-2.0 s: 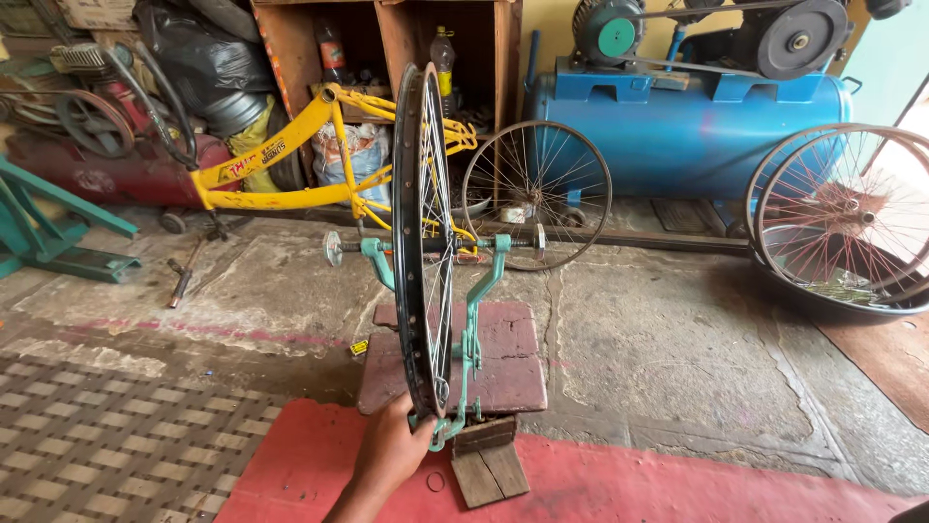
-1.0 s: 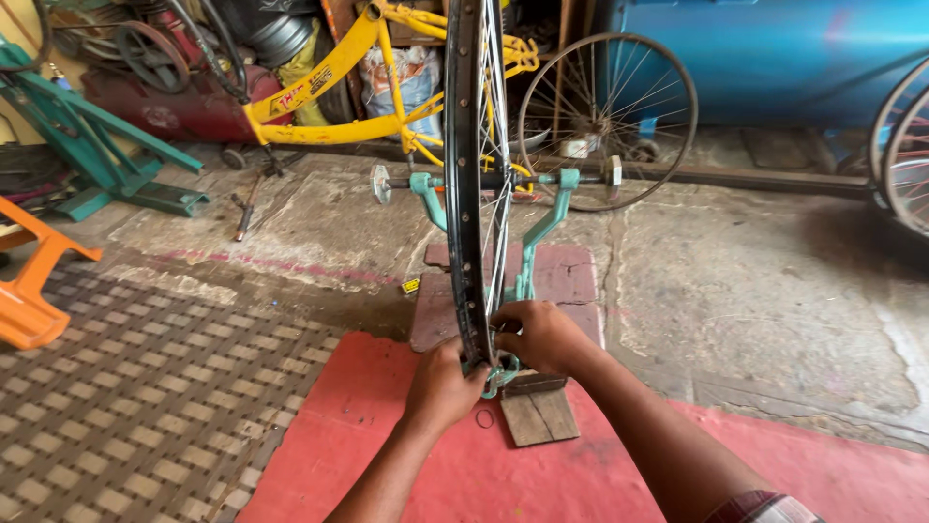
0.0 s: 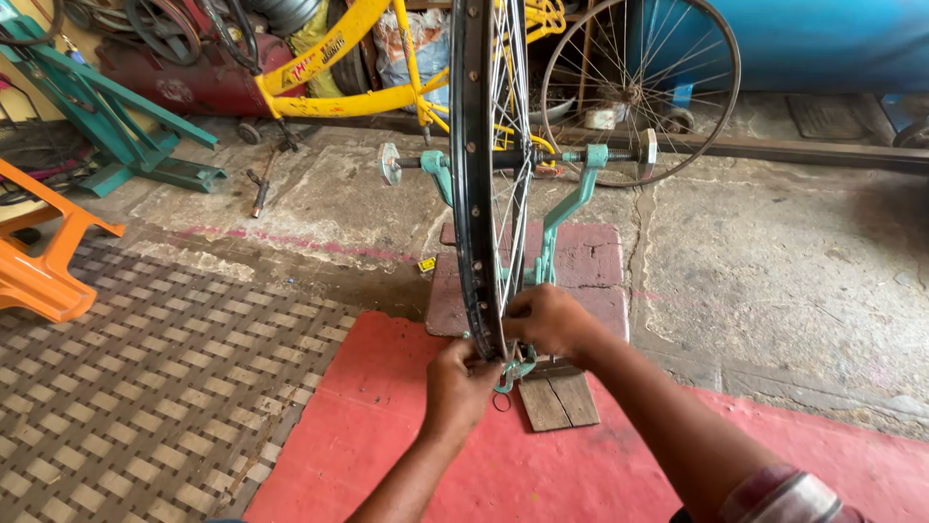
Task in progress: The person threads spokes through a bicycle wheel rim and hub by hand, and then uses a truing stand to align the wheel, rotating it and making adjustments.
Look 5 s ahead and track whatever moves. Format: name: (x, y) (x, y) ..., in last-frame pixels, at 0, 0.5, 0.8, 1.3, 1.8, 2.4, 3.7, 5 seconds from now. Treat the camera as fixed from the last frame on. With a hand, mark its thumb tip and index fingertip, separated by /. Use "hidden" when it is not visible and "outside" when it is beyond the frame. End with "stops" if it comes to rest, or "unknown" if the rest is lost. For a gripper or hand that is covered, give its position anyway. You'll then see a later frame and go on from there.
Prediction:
left hand: (507, 356)/(503, 355) (505, 357)/(506, 344) (500, 351)/(500, 349) (505, 352)/(482, 334) (500, 356)/(502, 350) (499, 358)/(501, 343) (485, 365)/(487, 352) (496, 353)/(486, 346)
right hand: (509, 330)/(513, 328) (507, 334)/(494, 328) (509, 322)/(519, 328) (512, 328)/(508, 328) (517, 330)/(521, 313) (514, 319)/(520, 320) (497, 330)/(493, 320) (510, 319)/(506, 315)

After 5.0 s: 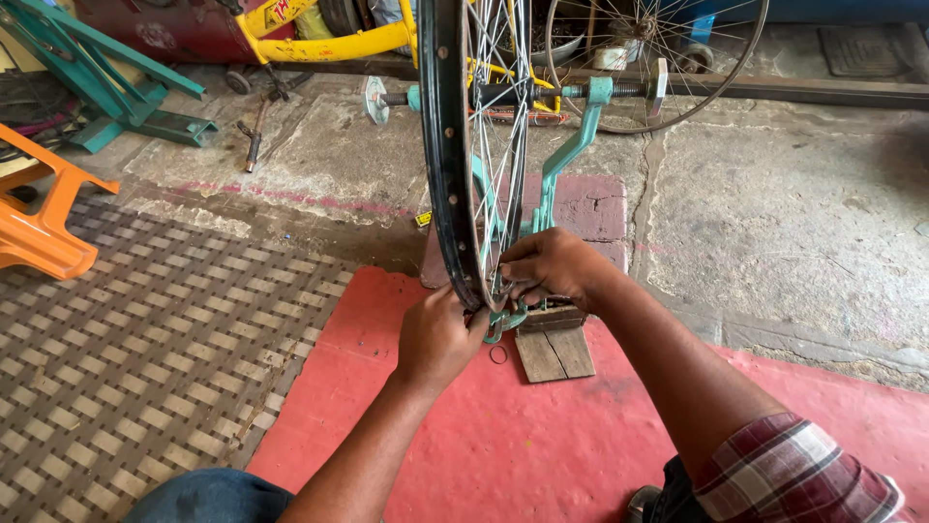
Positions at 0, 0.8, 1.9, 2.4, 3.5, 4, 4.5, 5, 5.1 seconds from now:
left hand: (492, 306)/(482, 299) (492, 307)/(485, 279) (497, 302)/(486, 293) (502, 309)/(480, 313) stops

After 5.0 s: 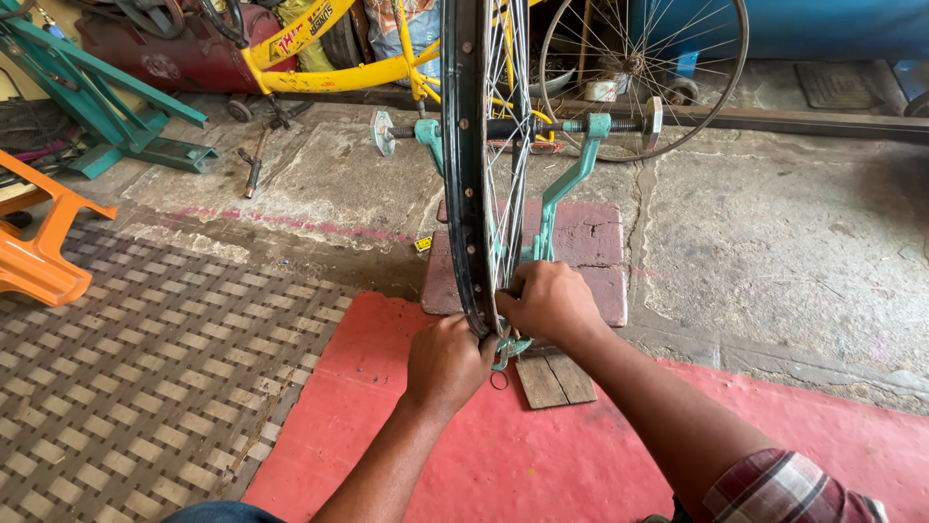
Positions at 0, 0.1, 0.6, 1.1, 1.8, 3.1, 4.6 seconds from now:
black-rimmed bicycle wheel: (485, 129) (484, 128) (483, 129) (483, 128) (482, 131) (530, 136) (519, 129)
left hand: (501, 337)/(484, 335) (500, 337)/(484, 336) (500, 337)/(482, 338) (489, 337)/(484, 333) (494, 337)/(480, 341) (502, 335)/(504, 318) (512, 306)/(508, 301)
right hand: (500, 299)/(519, 300) (500, 298)/(514, 296) (500, 306)/(513, 304) (526, 268)/(521, 262) (495, 313)/(499, 304) (526, 310)/(519, 311) (524, 280)/(513, 254)

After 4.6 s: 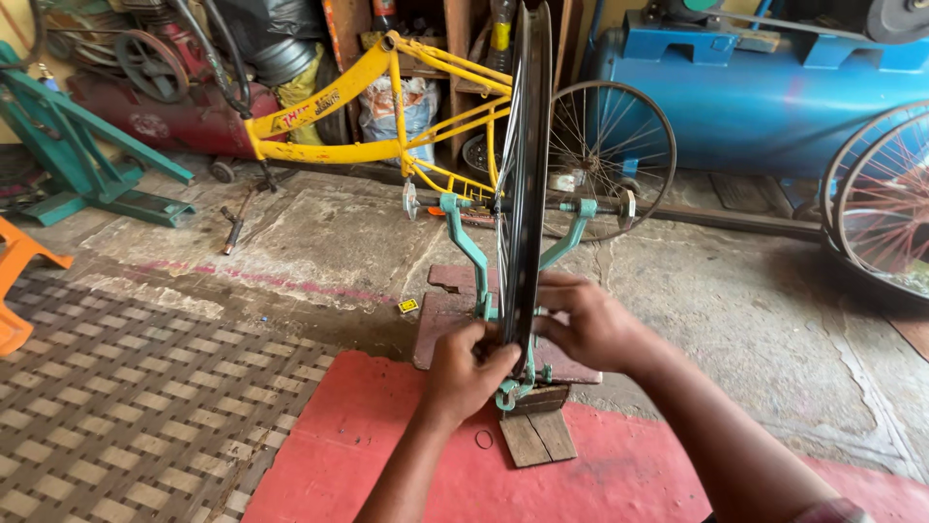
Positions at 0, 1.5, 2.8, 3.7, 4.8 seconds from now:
black-rimmed bicycle wheel: (523, 203) (527, 201) (535, 202) (536, 199) (494, 206)
left hand: (513, 352)/(508, 348) (537, 205)/(558, 197) (530, 194)/(555, 183) (550, 216)/(570, 216) (484, 272)/(487, 248)
right hand: (528, 328)/(516, 306) (542, 237)/(538, 202) (544, 224)/(551, 199) (520, 218)/(531, 215) (522, 253)/(516, 263)

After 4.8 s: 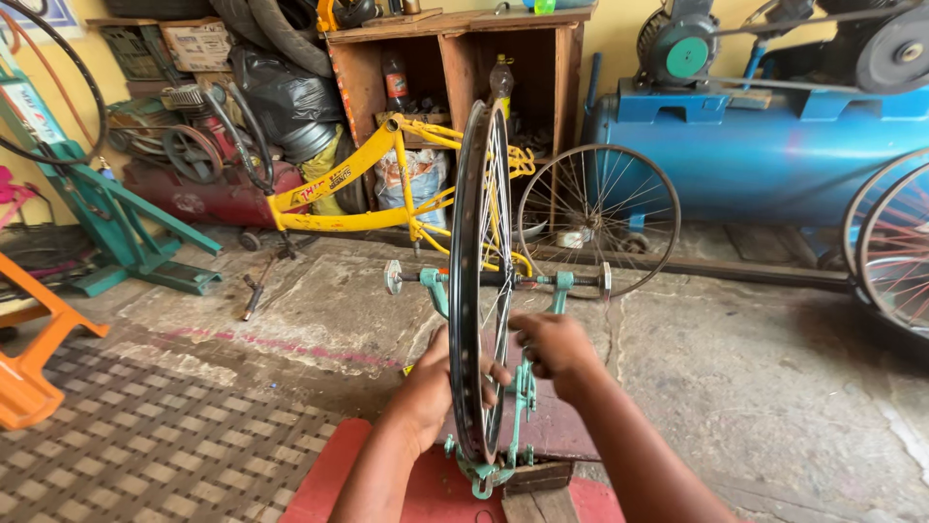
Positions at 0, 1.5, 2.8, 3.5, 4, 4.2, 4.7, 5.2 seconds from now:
black-rimmed bicycle wheel: (482, 279) (485, 273) (491, 288) (493, 296) (480, 289) (480, 289) (462, 279) (462, 282)
thin silver spoke: hidden (533, 275) (556, 287) (629, 288) (611, 256) (606, 249) (616, 233) (623, 240)
small round metal spoke wrench: hidden hidden (568, 329) (577, 325) (558, 299) (554, 296) (584, 241) (598, 245)
left hand: (472, 344)/(479, 318) (444, 382)/(499, 413) (474, 306)/(480, 308) (470, 281)/(468, 288) (461, 283)/(470, 295) (460, 290)/(471, 294) (475, 295)/(473, 290) (487, 301)/(483, 294)
right hand: (516, 321)/(513, 330) (561, 254)/(576, 272) (573, 284)/(562, 295) (591, 279)/(575, 284) (579, 256)/(561, 263) (567, 257)/(553, 259) (570, 247)/(578, 243) (586, 260)/(604, 245)

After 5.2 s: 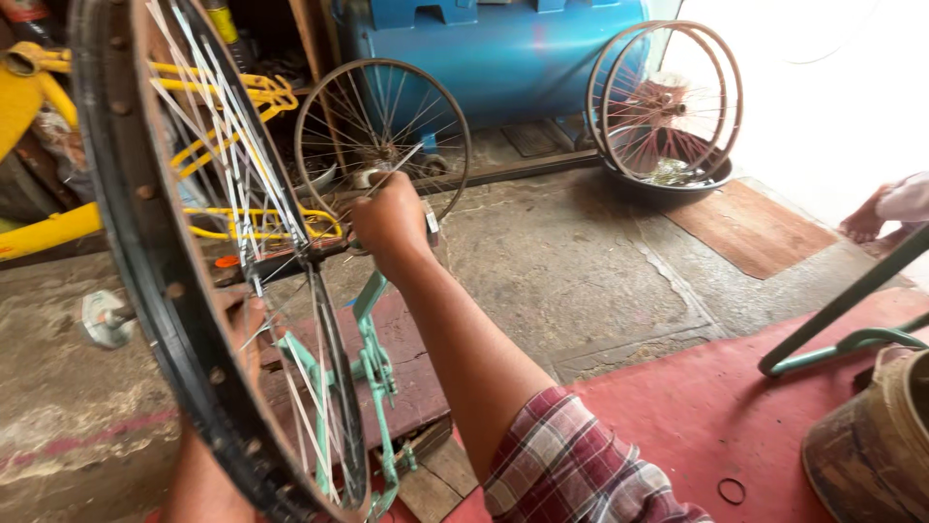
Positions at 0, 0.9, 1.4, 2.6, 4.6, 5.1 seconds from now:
black-rimmed bicycle wheel: (232, 273) (218, 273) (195, 283) (296, 250) (296, 250) hidden
thin silver spoke: (396, 166) (356, 166) (308, 220) hidden hidden hidden
small round metal spoke wrench: (367, 180) (395, 443) stops
left hand: (257, 294)/(249, 286) (235, 318)/(227, 308) (212, 312)/(198, 299) (5, 483)/(5, 474) outside outside
right hand: (363, 202)/(379, 177) (402, 129)/(406, 117) (360, 182)/(359, 179) (447, 310)/(438, 308) unknown

